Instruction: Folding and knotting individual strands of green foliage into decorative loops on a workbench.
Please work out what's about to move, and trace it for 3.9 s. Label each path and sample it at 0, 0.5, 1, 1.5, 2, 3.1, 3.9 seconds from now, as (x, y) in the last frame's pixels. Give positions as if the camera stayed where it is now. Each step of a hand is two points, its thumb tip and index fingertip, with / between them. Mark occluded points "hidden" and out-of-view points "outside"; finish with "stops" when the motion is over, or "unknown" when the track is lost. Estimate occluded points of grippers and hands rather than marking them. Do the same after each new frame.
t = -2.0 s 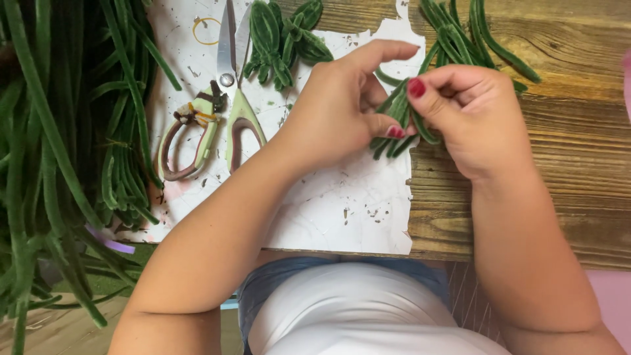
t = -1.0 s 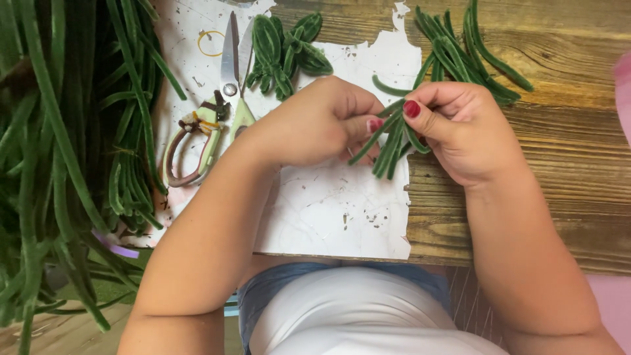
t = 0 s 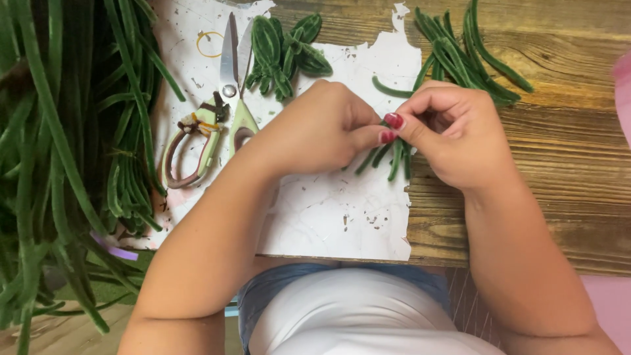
green fuzzy strand bundle: (391, 148) (400, 134) (406, 125) (399, 125) (407, 113) (403, 151) (427, 138)
left hand: (388, 134)/(342, 149) (402, 129)/(367, 142) (412, 123)/(409, 140) (382, 134)/(381, 158) (428, 120)/(433, 125) (405, 176)/(377, 199) (398, 172)/(374, 198)
right hand: (391, 119)/(397, 123) (406, 100)/(414, 109) (415, 95)/(410, 91) (409, 94)/(416, 100) (424, 95)/(424, 94) (440, 104)/(414, 153) (386, 125)/(407, 177)

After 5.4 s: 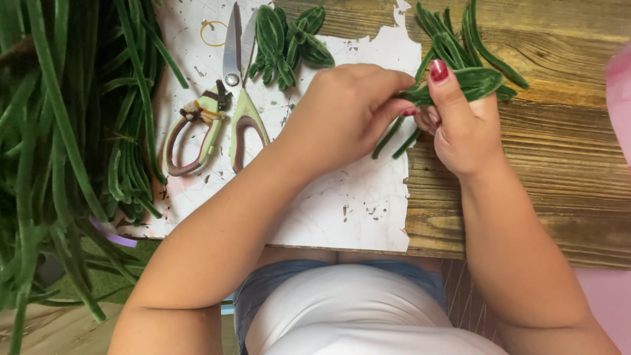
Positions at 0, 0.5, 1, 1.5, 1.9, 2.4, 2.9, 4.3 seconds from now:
green fuzzy strand bundle: (459, 85) (473, 78) (471, 78) (459, 106) (474, 93) (463, 93) (469, 94) (331, 43)
left hand: (412, 104)/(410, 87) (407, 103)/(393, 105) (411, 107)/(401, 113) (411, 105)/(388, 122) (439, 113)/(434, 125) (406, 106)/(391, 116) (407, 98)/(427, 82) (313, 24)/(266, 57)
right hand: (436, 69)/(436, 101) (462, 53)/(458, 105) (460, 54)/(457, 100) (432, 111)/(438, 148) (456, 67)/(452, 114) (430, 77)/(436, 107) (449, 69)/(433, 117) (421, 99)/(427, 76)

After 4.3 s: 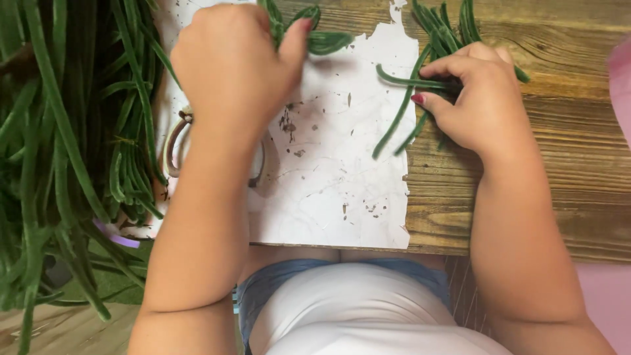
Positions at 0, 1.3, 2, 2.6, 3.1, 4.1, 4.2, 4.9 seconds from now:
green fuzzy strand bundle: (323, 42) (341, 51) stops
green fuzzy strand bundle: (429, 85) (441, 49) (458, 76) (420, 85) (404, 77) (433, 123) (436, 120) (422, 127)
left hand: (306, 24)/(259, 58) (409, 88)/(396, 103) (372, 121)/(384, 116) (409, 94)/(410, 83) (402, 85)/(399, 88) (402, 140)/(402, 133) (402, 128)/(402, 121) (360, 44)/(370, 58)
right hand: (417, 96)/(423, 73) (438, 65)/(432, 59) (473, 56)/(469, 51) (423, 72)/(423, 77) (431, 74)/(415, 58) (439, 172)/(423, 175) (441, 156)/(427, 153) (415, 114)/(409, 98)

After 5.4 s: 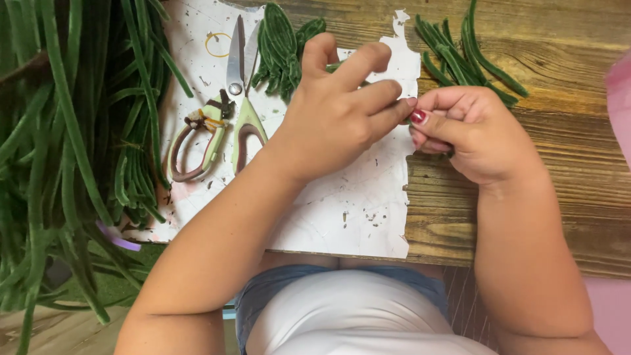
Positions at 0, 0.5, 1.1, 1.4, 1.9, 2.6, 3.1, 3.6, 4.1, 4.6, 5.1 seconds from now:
green fuzzy strand bundle: (414, 118) (404, 124) (400, 110) (413, 103) (427, 137) (398, 130) (404, 116) (415, 106) (446, 110) (460, 104) (457, 100)
left hand: (409, 100)/(400, 106) (403, 96)/(425, 87) (396, 104)/(383, 124) (407, 116)/(419, 79) (403, 108)/(410, 102) (395, 128)/(406, 73) (418, 125)/(417, 138) (408, 125)/(389, 153) (417, 132)/(411, 94) (379, 123)/(411, 107) (393, 94)/(397, 104)
right hand: (414, 119)/(412, 122) (418, 133)/(418, 139) (405, 109)/(403, 107) (410, 120)/(412, 120) (495, 131)/(403, 112) (401, 97)/(405, 94) (415, 93)/(418, 98) (443, 75)/(445, 91) (420, 92)/(422, 136) (432, 82)/(438, 130) (427, 90)/(427, 124)

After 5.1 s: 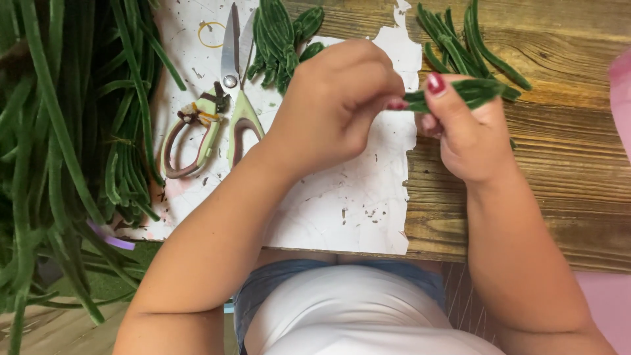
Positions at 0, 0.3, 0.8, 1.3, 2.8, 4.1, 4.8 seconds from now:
green fuzzy strand bundle: (461, 95) (458, 116) (455, 126) (476, 87) (355, 14) (322, 56) (322, 56)
green fuzzy strand bundle: hidden hidden hidden hidden hidden (429, 107) (488, 69)
left hand: (395, 89)/(399, 99) (402, 100)/(397, 111) (393, 120)/(397, 129) (419, 114)/(433, 116) (343, 42)/(319, 58) (416, 82)/(416, 53) (393, 122)/(402, 116)
right hand: (430, 84)/(428, 119) (449, 112)/(442, 150) (422, 126)/(441, 165) (453, 75)/(443, 117) (492, 44)/(501, 55) (433, 106)/(432, 107) (487, 52)/(480, 27)

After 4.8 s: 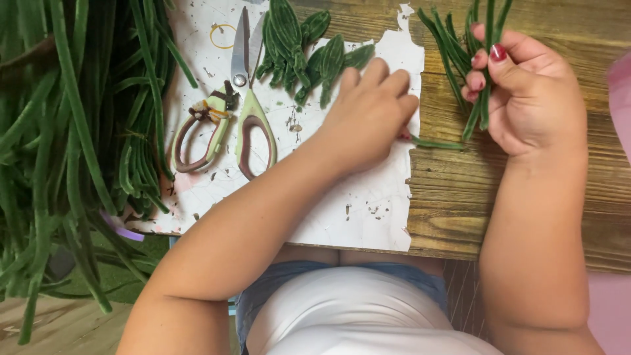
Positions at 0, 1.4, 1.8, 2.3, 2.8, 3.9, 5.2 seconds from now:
green fuzzy strand bundle: (486, 71) (397, 94) (411, 79) (459, 93) (453, 106) (399, 101) (425, 104)
left hand: (394, 122)/(403, 116) (401, 63)/(391, 89) (388, 65)/(394, 28) (396, 91)/(398, 87) (417, 114)/(410, 106) (381, 51)/(358, 75) (400, 105)/(394, 103)
right hand: (485, 54)/(478, 30) (390, 113)/(412, 106) (401, 93)/(431, 87) (476, 92)/(459, 89) (459, 127)/(459, 104) (404, 124)/(409, 113) (411, 121)/(412, 112)

